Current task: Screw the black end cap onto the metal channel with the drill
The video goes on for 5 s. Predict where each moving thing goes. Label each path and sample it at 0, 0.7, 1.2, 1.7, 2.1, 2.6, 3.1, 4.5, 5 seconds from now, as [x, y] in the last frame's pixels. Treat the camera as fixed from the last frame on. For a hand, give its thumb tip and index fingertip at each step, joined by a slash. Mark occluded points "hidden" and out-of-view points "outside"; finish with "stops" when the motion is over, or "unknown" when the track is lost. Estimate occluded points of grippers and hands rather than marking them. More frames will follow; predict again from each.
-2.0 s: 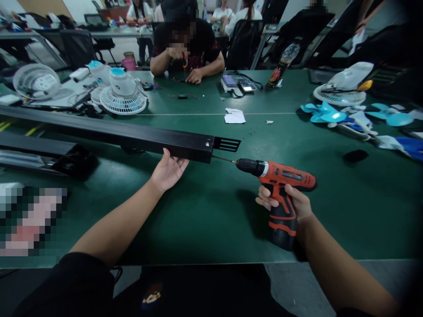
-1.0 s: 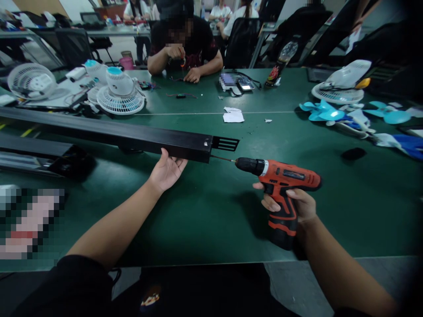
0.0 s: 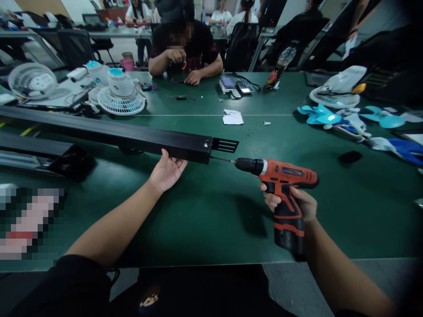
right hand: [291, 190]/[268, 186] [303, 184]/[264, 182] [306, 179]/[267, 192] [300, 179]/[266, 193] [296, 179]/[268, 196] [294, 179]/[264, 194] [292, 189]/[266, 190] [288, 178]/[262, 183] [288, 185]/[262, 187]

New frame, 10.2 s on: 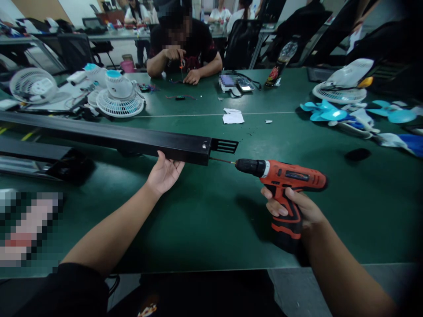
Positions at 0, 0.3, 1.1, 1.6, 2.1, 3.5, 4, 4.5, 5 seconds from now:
right hand: [285, 190]/[268, 192] [283, 189]/[268, 191] [284, 189]/[269, 192] [283, 189]/[269, 192] [282, 189]/[269, 191] [283, 188]/[268, 189] [286, 188]/[268, 191] [286, 188]/[267, 189] [296, 185]/[270, 185]

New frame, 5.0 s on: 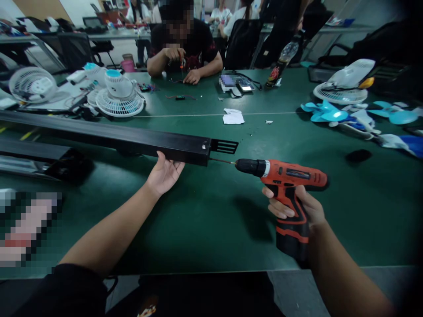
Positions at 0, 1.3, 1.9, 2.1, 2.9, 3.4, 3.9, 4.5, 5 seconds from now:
right hand: [296, 186]/[269, 186] [280, 193]/[269, 195] [281, 194]/[269, 193] [279, 194]/[269, 191] [283, 195]/[270, 192] [292, 188]/[269, 185] [286, 195]/[269, 197] [288, 193]/[269, 191] [288, 193]/[271, 195]

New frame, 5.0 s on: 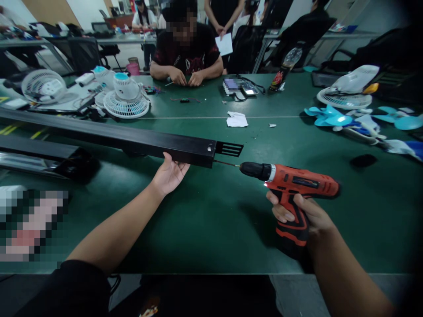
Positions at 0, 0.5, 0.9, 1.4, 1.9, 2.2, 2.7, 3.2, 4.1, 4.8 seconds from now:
right hand: [293, 196]/[276, 197] [293, 196]/[274, 197] [282, 196]/[264, 197] [279, 195]/[264, 194] [290, 198]/[265, 196] [294, 197]/[274, 195] [294, 198]/[278, 202] [296, 201]/[277, 202] [296, 201]/[272, 201] [285, 190]/[268, 198]

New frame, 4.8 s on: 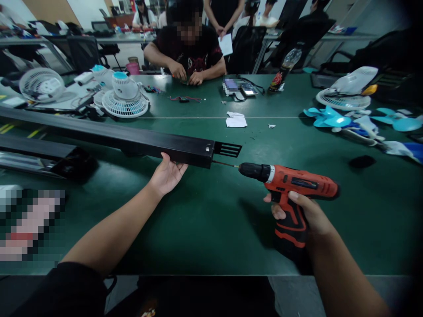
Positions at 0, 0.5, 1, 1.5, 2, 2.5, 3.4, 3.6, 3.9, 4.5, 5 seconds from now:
right hand: [283, 190]/[267, 198] [281, 191]/[267, 200] [281, 189]/[268, 199] [280, 189]/[269, 200] [278, 191]/[266, 195] [286, 190]/[267, 195] [282, 188]/[265, 199] [287, 191]/[265, 196] [291, 195]/[265, 198] stops

